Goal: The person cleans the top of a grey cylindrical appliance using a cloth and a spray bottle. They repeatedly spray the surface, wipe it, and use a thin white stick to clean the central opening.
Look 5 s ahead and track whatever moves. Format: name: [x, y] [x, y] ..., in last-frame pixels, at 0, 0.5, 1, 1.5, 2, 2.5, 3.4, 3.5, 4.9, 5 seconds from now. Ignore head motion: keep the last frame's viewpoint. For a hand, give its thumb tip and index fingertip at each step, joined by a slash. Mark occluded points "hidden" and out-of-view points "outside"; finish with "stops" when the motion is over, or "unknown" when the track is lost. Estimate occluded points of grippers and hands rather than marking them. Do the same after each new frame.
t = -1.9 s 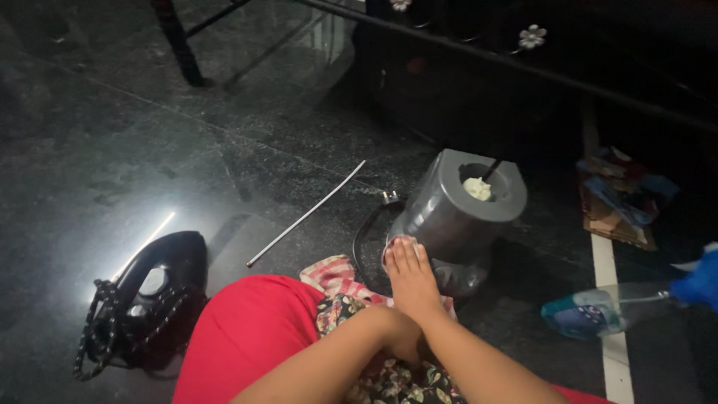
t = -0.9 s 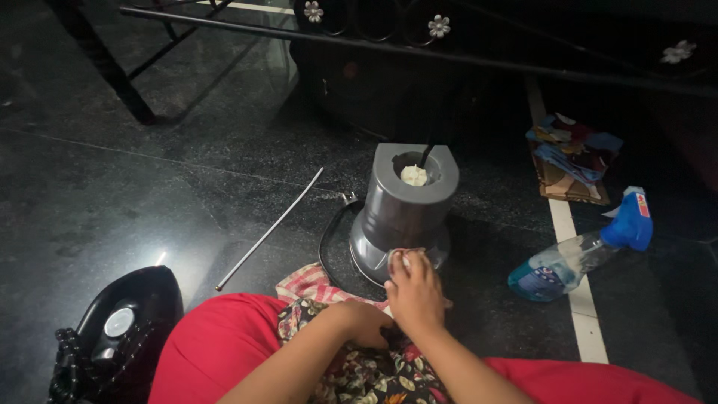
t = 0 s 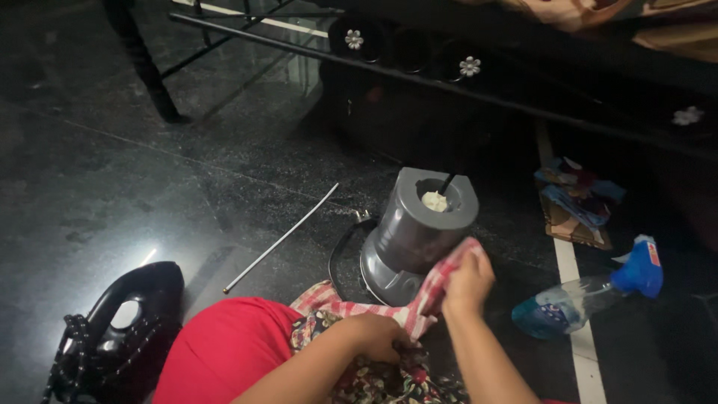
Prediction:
red and white checked cloth: [424, 301] [407, 311] [385, 310] [386, 311] [389, 311] [437, 278] [429, 291] [418, 291] [436, 293] [432, 293]
left hand: [394, 364]/[413, 348] [400, 359]/[405, 350] [399, 363]/[407, 348] [403, 363]/[410, 350] [404, 365]/[414, 349] [404, 324]/[415, 304] [412, 351]/[414, 322] [401, 356]/[417, 325] [400, 355]/[418, 353] [400, 363]/[416, 355]
right hand: [470, 250]/[467, 241] [436, 262]/[452, 261] [401, 272]/[398, 261] [393, 266]/[390, 252] [415, 282]/[413, 267] [477, 254]/[472, 250] [417, 241]/[449, 216] [394, 245]/[426, 211] [445, 205]/[453, 189] [457, 223]/[467, 203]

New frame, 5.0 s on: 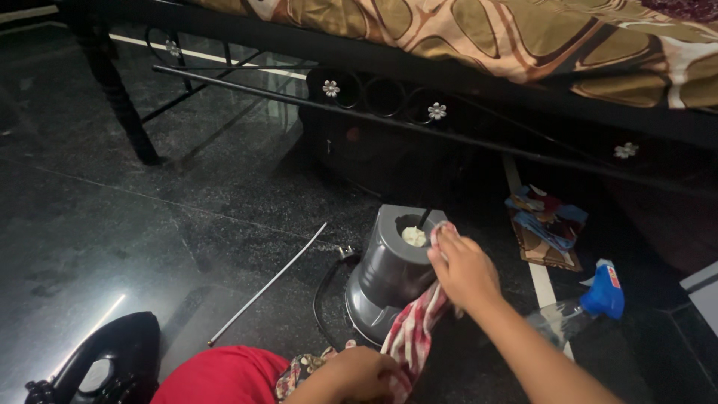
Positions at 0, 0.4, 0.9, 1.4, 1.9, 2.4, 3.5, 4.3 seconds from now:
grey mixer grinder base: [396, 267] [396, 267] [396, 267] [396, 267] [396, 267] [396, 267] [441, 298] [455, 322]
red and white checked cloth: [415, 321] [420, 319] [414, 319] [424, 310] [411, 323] [421, 320] [414, 399] [414, 399]
spray bottle with blue nozzle: [572, 314] [572, 314] [572, 314] [572, 314] [572, 314] [572, 314] [572, 314] [514, 329]
left hand: [388, 394]/[403, 384] [386, 384]/[405, 383] [387, 391]/[401, 387] [386, 381]/[395, 369] [385, 387]/[391, 376] [388, 392]/[392, 377] [401, 246]/[367, 221] [411, 268]/[397, 233]
right hand: [433, 252]/[441, 232] [424, 234]/[430, 217] [418, 238]/[433, 214] [359, 257]/[378, 216] [372, 240]/[391, 208] [422, 270]/[424, 241] [551, 342]/[593, 332] [466, 278]/[469, 261]

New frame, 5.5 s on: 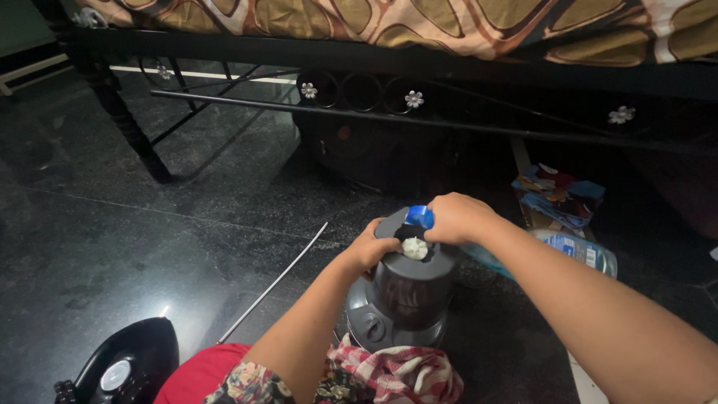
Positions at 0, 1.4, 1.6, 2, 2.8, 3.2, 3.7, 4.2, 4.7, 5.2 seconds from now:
grey mixer grinder base: [406, 283] [406, 284] [406, 283] [407, 281] [404, 278] [404, 278] [404, 278] [404, 278] [411, 287] [418, 294]
spray bottle with blue nozzle: [527, 247] [526, 244] [526, 245] [527, 262] [602, 334] [616, 319] stops
thin white stick: [275, 282] [275, 282] [275, 282] [275, 282] [282, 276] [290, 244] [508, 279] [613, 246] [587, 297] [585, 288]
left hand: [400, 249]/[388, 218] [401, 250]/[389, 218] [402, 251]/[388, 218] [403, 249]/[388, 217] [280, 292]/[278, 282] [279, 283]/[276, 272] [416, 378]/[432, 338] [392, 253]/[370, 219] [402, 247]/[398, 215] [404, 257]/[405, 221]
right hand: [434, 238]/[437, 230] [430, 236]/[435, 225] [433, 237]/[437, 227] [469, 224]/[466, 209] [613, 292]/[632, 289] [641, 325]/[665, 320] [467, 287]/[502, 241] [472, 228]/[462, 231] [443, 242]/[446, 235] [434, 241]/[436, 242]

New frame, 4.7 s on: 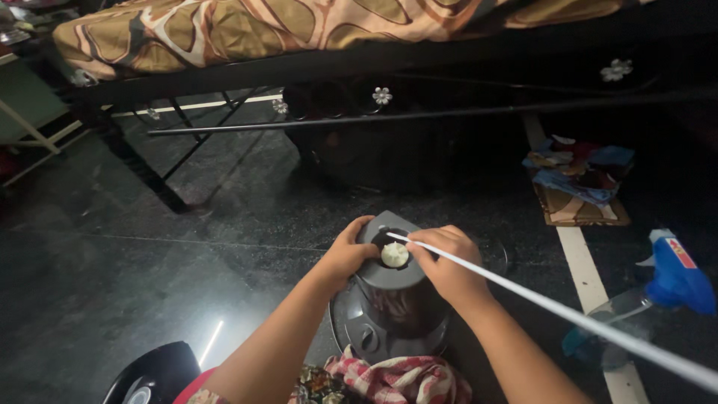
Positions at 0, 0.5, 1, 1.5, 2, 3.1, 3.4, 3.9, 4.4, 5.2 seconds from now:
grey mixer grinder base: [395, 292] [402, 299] [400, 298] [396, 298] [397, 297] [401, 297] [398, 297] [398, 295] [404, 290] [399, 276]
red and white checked cloth: [402, 379] [402, 379] [402, 379] [402, 379] [402, 379] [402, 379] [402, 379] [402, 379] [402, 379] [421, 381]
thin white stick: [538, 300] [544, 288] [531, 290] [521, 298] [534, 271] [520, 237] [528, 283] [431, 336] [580, 196] [611, 296]
left hand: [377, 253]/[375, 218] [379, 263]/[382, 224] [378, 262]/[380, 222] [375, 261]/[378, 224] [376, 262]/[380, 223] [374, 263]/[376, 224] [371, 264]/[373, 224] [373, 258]/[373, 221] [378, 254]/[375, 221] [386, 379]/[382, 367]
right hand: [409, 246]/[413, 237] [403, 244]/[407, 245] [401, 243]/[405, 245] [395, 240]/[397, 243] [392, 249]/[399, 251] [387, 242]/[388, 240] [399, 239]/[402, 235] [392, 245]/[394, 243] [481, 255]/[482, 253] [503, 278]/[501, 276]

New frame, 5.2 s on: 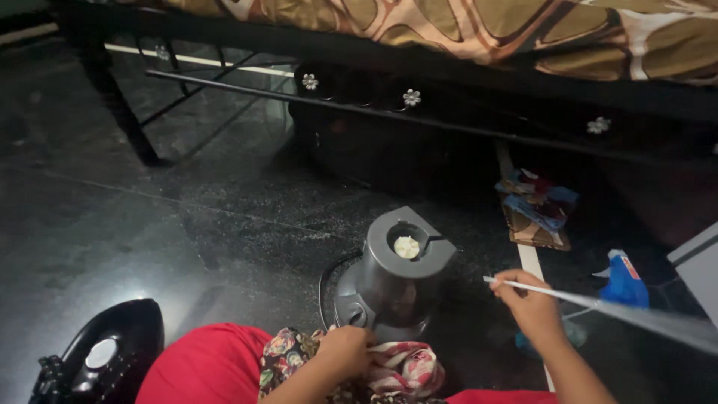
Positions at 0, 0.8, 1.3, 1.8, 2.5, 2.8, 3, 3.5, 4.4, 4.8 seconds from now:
red and white checked cloth: [404, 366] [407, 356] [410, 355] [410, 356] [408, 349] [402, 354] [400, 351] [420, 359] [446, 300] [444, 301]
thin white stick: [595, 305] [481, 208] [396, 198] [466, 106] [567, 213] [493, 255] [504, 297] stops
left hand: [380, 359]/[372, 349] [386, 365]/[378, 351] [384, 362]/[382, 350] [386, 362]/[380, 350] [379, 339]/[376, 335] [381, 329]/[380, 325] [378, 320]/[380, 326] [363, 310]/[361, 299] [392, 225]/[387, 214] [392, 226]/[387, 214]
right hand: [498, 285]/[495, 283] [411, 222]/[411, 218] [408, 222]/[408, 220] [409, 218]/[403, 220] [494, 306]/[494, 309] [492, 338]/[501, 339] [441, 333]/[451, 332] [463, 341]/[463, 344] [408, 230]/[407, 227] [405, 232]/[406, 226]

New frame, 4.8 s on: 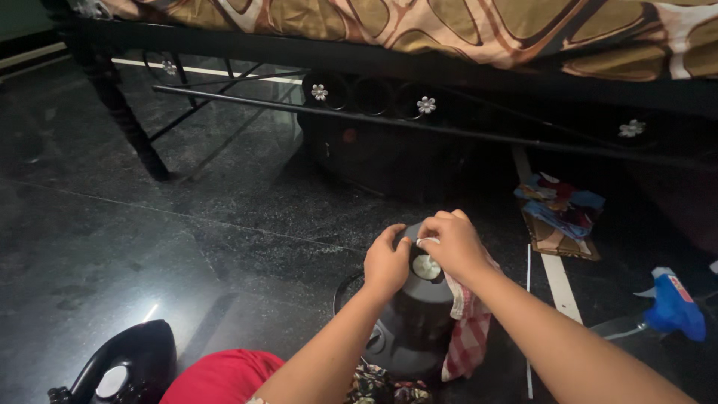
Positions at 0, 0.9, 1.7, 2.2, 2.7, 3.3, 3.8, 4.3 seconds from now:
grey mixer grinder base: [417, 303] [417, 307] [409, 305] stops
red and white checked cloth: [468, 319] [470, 323] [491, 307] [504, 322] [459, 347] [447, 342] [450, 347] [449, 348]
left hand: [407, 239]/[401, 226] [407, 240]/[401, 227] [389, 251]/[389, 236] [384, 253]/[384, 239] [396, 245]/[394, 230] stops
right hand: [422, 245]/[423, 239] [424, 249]/[426, 241] [500, 242]/[501, 246] [503, 275]/[493, 280] [412, 266]/[411, 253] [425, 264]/[424, 249] [419, 266]/[416, 249] [419, 265]/[422, 250]

